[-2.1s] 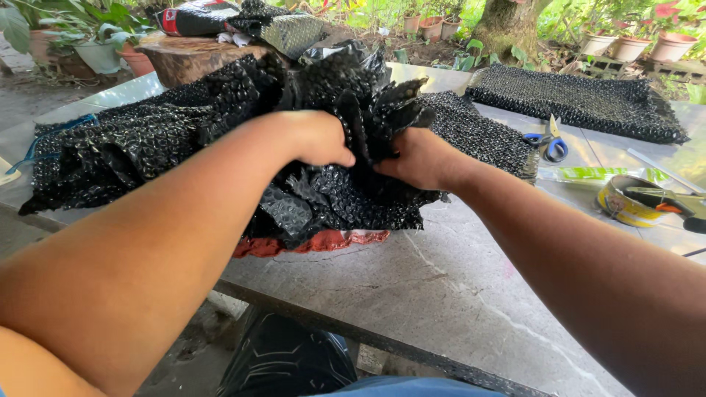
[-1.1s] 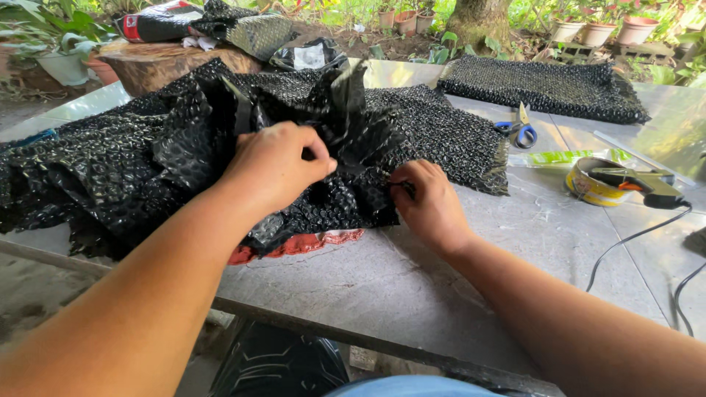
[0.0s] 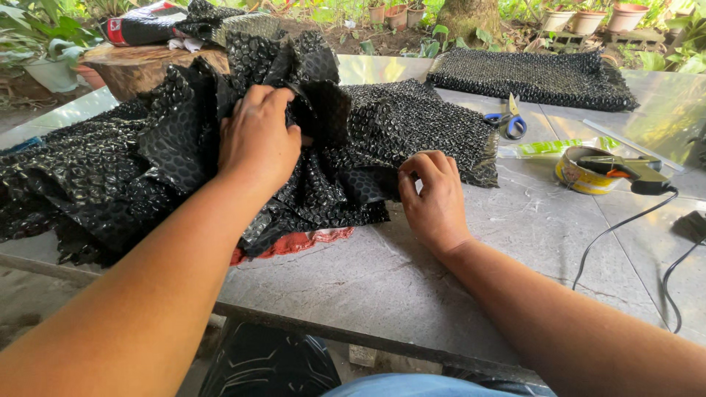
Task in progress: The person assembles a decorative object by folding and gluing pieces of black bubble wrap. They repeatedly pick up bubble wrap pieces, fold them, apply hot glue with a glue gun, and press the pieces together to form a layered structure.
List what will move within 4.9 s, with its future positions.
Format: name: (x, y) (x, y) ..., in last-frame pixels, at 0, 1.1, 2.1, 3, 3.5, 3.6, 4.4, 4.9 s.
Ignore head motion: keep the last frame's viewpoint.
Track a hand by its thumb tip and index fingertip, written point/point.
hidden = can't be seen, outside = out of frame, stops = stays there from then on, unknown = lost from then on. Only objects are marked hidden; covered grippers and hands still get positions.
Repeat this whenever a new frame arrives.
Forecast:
ruffled black bubble wrap decoration on red cloth: (237, 165) (269, 162) (263, 164) (264, 161) (264, 162) (270, 165) (224, 163) (234, 164)
left hand: (294, 130)/(290, 97) (297, 125)/(324, 105) (290, 133)/(318, 111) (289, 136)/(317, 114) (289, 139)/(318, 117) (291, 141)/(321, 121) (346, 241)/(359, 238) (257, 263)/(260, 248)
right hand: (403, 175)/(406, 169) (341, 148)/(327, 144) (334, 150)/(315, 143) (333, 163)/(310, 155) (345, 159)/(325, 149) (343, 160)/(324, 152) (430, 155)/(443, 174) (332, 249)/(324, 235)

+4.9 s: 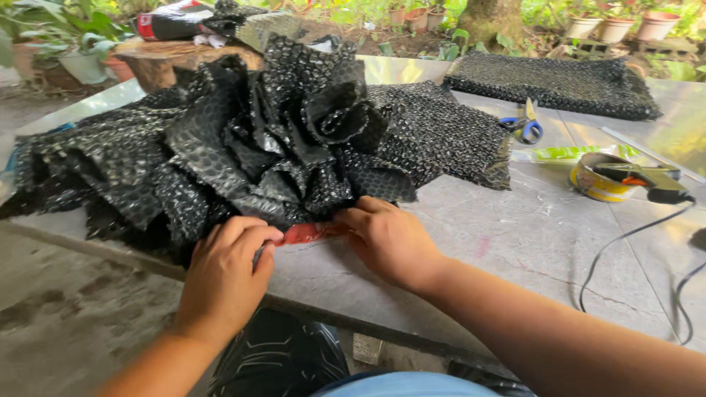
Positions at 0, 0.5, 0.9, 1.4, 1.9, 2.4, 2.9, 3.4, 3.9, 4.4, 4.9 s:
ruffled black bubble wrap decoration on red cloth: (254, 154) (244, 151) (251, 165) (244, 162) (245, 133) (258, 132) (256, 129) (252, 137) (248, 149) (245, 157) (252, 161)
left hand: (271, 251)/(273, 236) (229, 255)/(230, 240) (295, 277)/(299, 251) (304, 273)/(304, 253) (305, 199)/(310, 148) (240, 105)/(226, 88) (223, 108)/(203, 96) (224, 119)/(209, 105) (289, 227)/(291, 215) (376, 247)/(373, 233) (417, 256)/(416, 241)
right hand: (342, 240)/(334, 227) (402, 208)/(398, 202) (363, 233)/(354, 227) (363, 206)/(353, 183) (394, 163)/(397, 156) (394, 171)/(393, 165) (391, 174)/(383, 163) (315, 231)/(301, 219) (341, 228)/(336, 227) (414, 196)/(416, 227) (431, 216)/(425, 211)

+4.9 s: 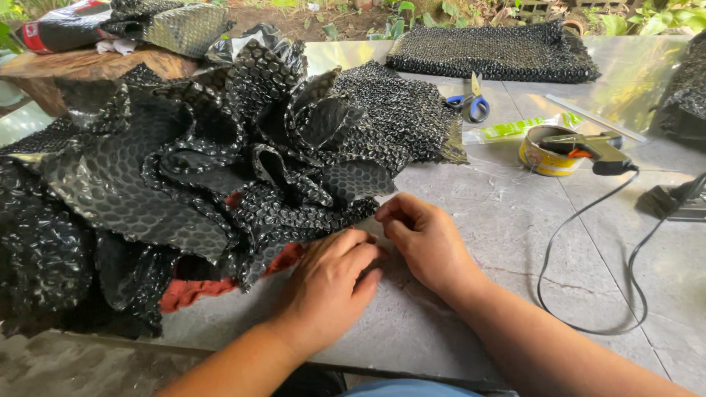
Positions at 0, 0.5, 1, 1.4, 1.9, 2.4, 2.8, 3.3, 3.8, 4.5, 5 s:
square piece of black bubble wrap: (403, 112) (403, 112) (403, 112) (403, 112) (392, 110) (445, 188) (454, 266) (461, 198) (480, 254) (486, 278) (443, 271)
left hand: (377, 275)/(374, 258) (376, 274)/(371, 260) (375, 275)/(372, 260) (376, 277)/(380, 265) (374, 274)/(377, 263) (356, 155)/(397, 188) (351, 194)/(350, 187) (265, 43)/outside (437, 272)/(433, 245) (427, 220)/(431, 202) (389, 235)/(398, 204)
right hand: (389, 225)/(382, 220) (384, 224)/(379, 222) (387, 228)/(383, 224) (422, 155)/(420, 126) (459, 35)/(454, 33) (399, 259)/(408, 249) (486, 207)/(472, 199) (536, 109)/(521, 113) (534, 140)/(546, 126) (515, 166)/(517, 152) (445, 325)/(430, 307)

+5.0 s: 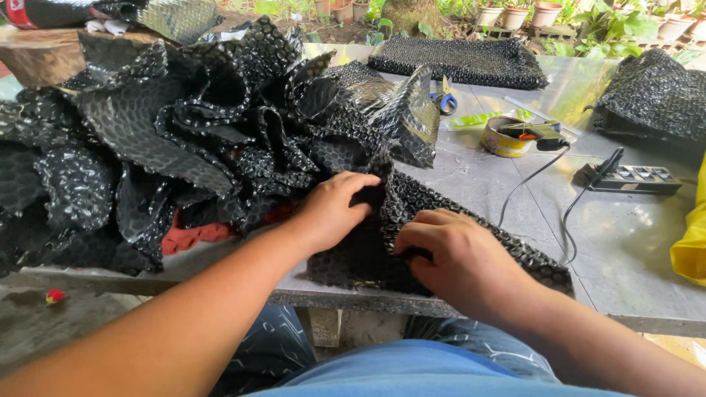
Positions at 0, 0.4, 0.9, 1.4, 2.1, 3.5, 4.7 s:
square piece of black bubble wrap: (414, 226) (431, 239) (436, 241) (431, 268) (439, 192) (412, 238) (385, 214)
left hand: (365, 207)/(374, 180) (366, 206)/(372, 176) (365, 198)/(364, 177) (386, 313)/(395, 279) (332, 164)/(323, 166) (354, 179)/(370, 180) (359, 176)/(371, 188)
right hand: (414, 267)/(402, 253) (427, 289)/(420, 274) (388, 307)/(388, 284) (437, 206)/(431, 210) (476, 172)/(456, 160) (484, 183)/(470, 187) (460, 155)/(442, 165)

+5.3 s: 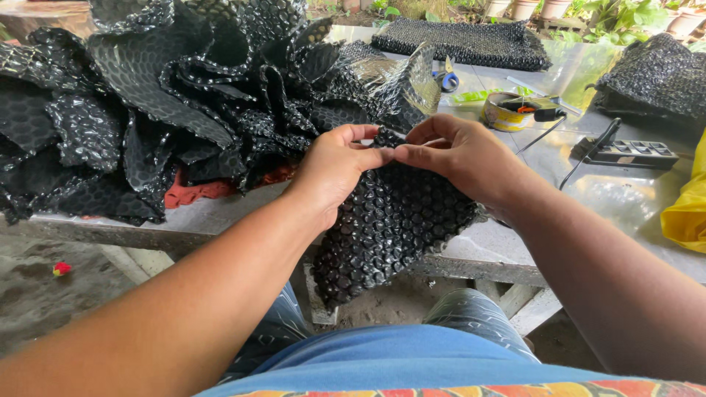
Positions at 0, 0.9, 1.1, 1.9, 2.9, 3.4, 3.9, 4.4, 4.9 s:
square piece of black bubble wrap: (392, 215) (404, 189) (407, 216) (381, 166) (427, 197) (362, 223) (364, 226) (395, 206) (411, 191)
left hand: (390, 155)/(380, 134) (403, 115)/(400, 112) (386, 138)/(391, 109) (395, 234)/(403, 195) (385, 166)/(383, 157) (363, 176)/(372, 175) (371, 180)/(369, 176) (399, 133)/(390, 115) (428, 119)/(410, 113)
right hand: (401, 152)/(406, 150) (448, 130)/(440, 124) (440, 149)/(430, 146) (420, 226)/(411, 209) (452, 114)/(450, 107) (431, 239)/(416, 213) (429, 223)/(413, 212) (422, 146)/(416, 149) (435, 123)/(430, 112)

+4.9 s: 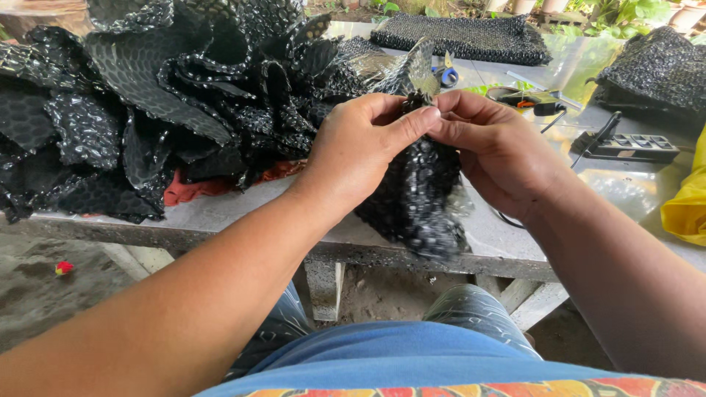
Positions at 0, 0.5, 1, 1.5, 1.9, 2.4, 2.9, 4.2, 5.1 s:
square piece of black bubble wrap: (414, 187) (420, 202) (421, 212) (392, 233) (399, 237) (408, 236) (381, 238) (346, 254) (340, 250)
black hot glue gun: (535, 101) (535, 101) (535, 101) (535, 101) (535, 101) (535, 101) (535, 101) (435, 157) (452, 136)
left hand: (432, 114)/(413, 109) (409, 104)/(419, 118) (392, 144)/(393, 154) (416, 172)/(411, 174) (418, 178)/(414, 176) (436, 170)/(432, 176) (417, 186)/(409, 187) (384, 226)/(378, 208) (383, 223)/(381, 202)
right hand: (439, 119)/(434, 108) (424, 131)/(403, 125) (416, 158)/(411, 172) (424, 136)/(422, 146) (418, 143)/(429, 155) (446, 147)/(450, 151) (556, 99)/(572, 105) (464, 161)/(444, 170) (480, 141)/(464, 143)

